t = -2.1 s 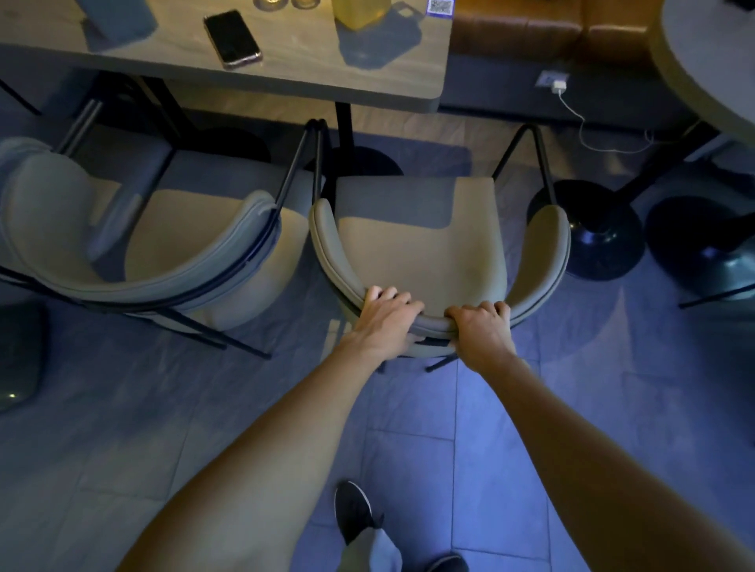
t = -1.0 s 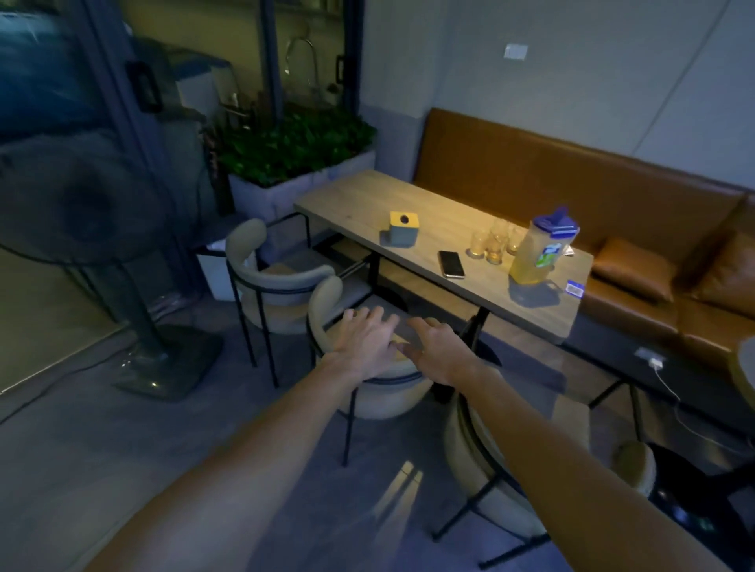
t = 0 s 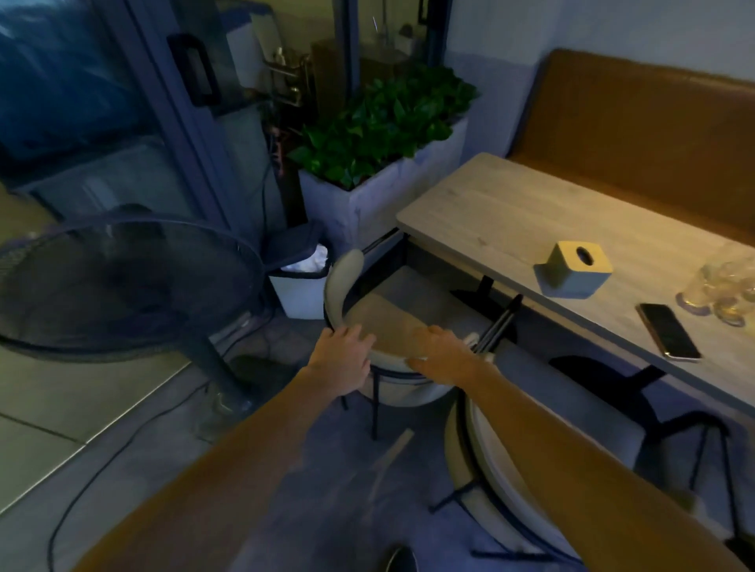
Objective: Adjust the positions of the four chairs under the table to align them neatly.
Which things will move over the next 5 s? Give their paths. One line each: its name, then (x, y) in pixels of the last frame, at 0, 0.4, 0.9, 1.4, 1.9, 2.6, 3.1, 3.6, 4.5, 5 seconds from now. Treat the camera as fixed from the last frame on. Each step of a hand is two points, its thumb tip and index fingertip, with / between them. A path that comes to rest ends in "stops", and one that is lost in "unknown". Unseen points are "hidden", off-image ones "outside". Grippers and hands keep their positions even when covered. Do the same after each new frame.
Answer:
beige armchair with black metal frame: (554, 454) (554, 454) (554, 454) (554, 454) (554, 454) (554, 454) (554, 454) (554, 454) (543, 453) (517, 440)
beige armchair with black metal frame: (401, 330) (401, 330) (396, 327) (379, 326) (374, 323) (370, 328) (368, 324) stops
left hand: (369, 357)/(371, 338) (348, 335)/(358, 322) (347, 343)/(352, 323) (329, 349)/(336, 327) (322, 343)/(328, 324) (318, 350)/(328, 328) (317, 353)/(330, 331) (422, 400)/(438, 374) (492, 466)/(501, 469) (469, 462)/(473, 463)
right hand: (406, 359)/(416, 340) (372, 352)/(390, 338) (377, 364)/(374, 355) (358, 366)/(357, 359) (347, 362)/(347, 354) (348, 378)/(349, 362) (340, 370)/(343, 359) (433, 406)/(451, 388) (526, 524)/(522, 497) (493, 520)/(486, 491)

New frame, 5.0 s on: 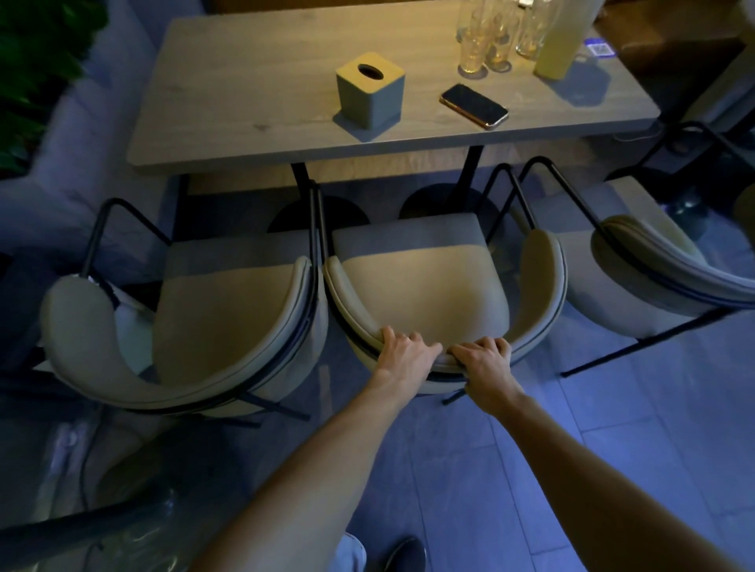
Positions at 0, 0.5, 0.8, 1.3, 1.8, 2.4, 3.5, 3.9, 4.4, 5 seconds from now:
beige armchair with black metal frame: (643, 254) (643, 254) (643, 254) (643, 254) (643, 254) (643, 254) (697, 238) (672, 247) (650, 252) (643, 260)
beige armchair with black metal frame: (434, 295) (432, 289) (432, 288) (429, 296) (436, 297) (436, 294) (408, 304) stops
beige armchair with black metal frame: (212, 321) (212, 321) (212, 321) (212, 321) (215, 325) (218, 321) (254, 286) stops
left hand: (424, 352)/(426, 350) (419, 348)/(420, 341) (419, 348)/(421, 341) (392, 342)/(389, 325) (280, 338)/(270, 315) (309, 321)/(298, 286) (686, 262)/(680, 227) (717, 280)/(703, 245) (745, 302)/(730, 291) (728, 305)/(716, 299)
right hand: (475, 377)/(453, 360) (465, 368)/(444, 350) (464, 369)/(445, 350) (402, 351)/(408, 338) (363, 330)/(364, 292) (365, 331)/(364, 296) (680, 268)/(665, 245) (705, 283)/(695, 265) outside/(738, 292) (754, 313)/(724, 304)

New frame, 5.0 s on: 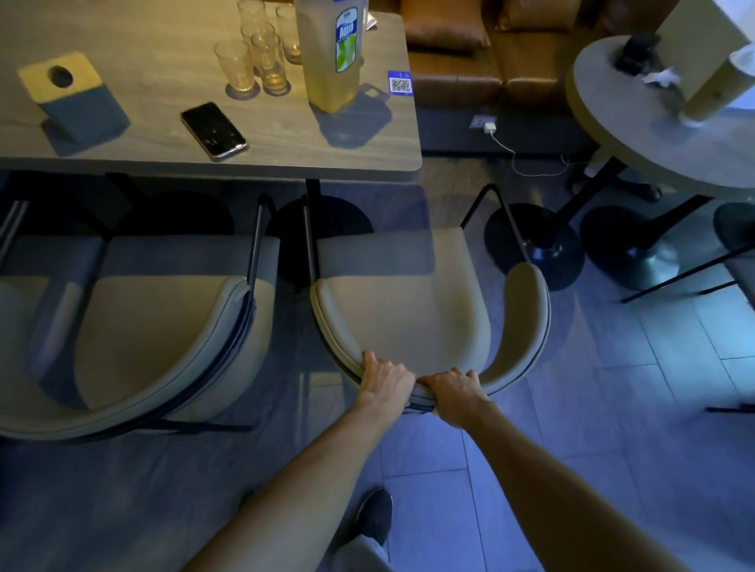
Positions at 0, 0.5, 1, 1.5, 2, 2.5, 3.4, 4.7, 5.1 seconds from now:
beige armchair with black metal frame: (415, 316) (386, 321) (383, 322) (385, 326) (381, 324) (379, 327) (383, 328) (376, 321) (376, 321)
beige armchair with black metal frame: (153, 336) (153, 336) (153, 336) (145, 337) (147, 337) (144, 334) (137, 342) (12, 355) (20, 346)
beige armchair with black metal frame: (30, 283) (30, 283) (30, 283) (30, 283) (30, 283) (30, 283) (30, 283) (30, 283) outside
left hand: (402, 391)/(401, 381) (356, 400)/(357, 392) (334, 397)/(337, 384) (215, 359)/(209, 313) (199, 358)/(193, 326) (203, 360)/(200, 329) (205, 372)/(200, 334) outside outside
right hand: (437, 401)/(419, 385) (395, 411)/(379, 393) (373, 418)/(369, 400) (294, 372)/(305, 360) (287, 364)/(297, 353) (281, 363)/(296, 348) (282, 366)/(294, 353) outside unknown

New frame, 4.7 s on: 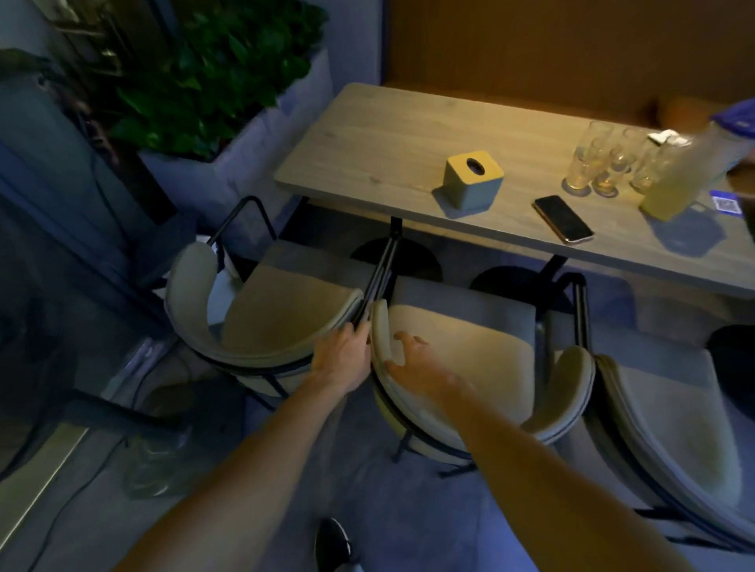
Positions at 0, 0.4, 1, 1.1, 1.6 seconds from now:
beige armchair with black metal frame: (472, 372) (461, 364) (448, 353) stops
left hand: (362, 343)/(362, 323) (326, 347)/(323, 315) (314, 357)/(324, 321) (316, 358)/(325, 323) (336, 341)/(333, 308)

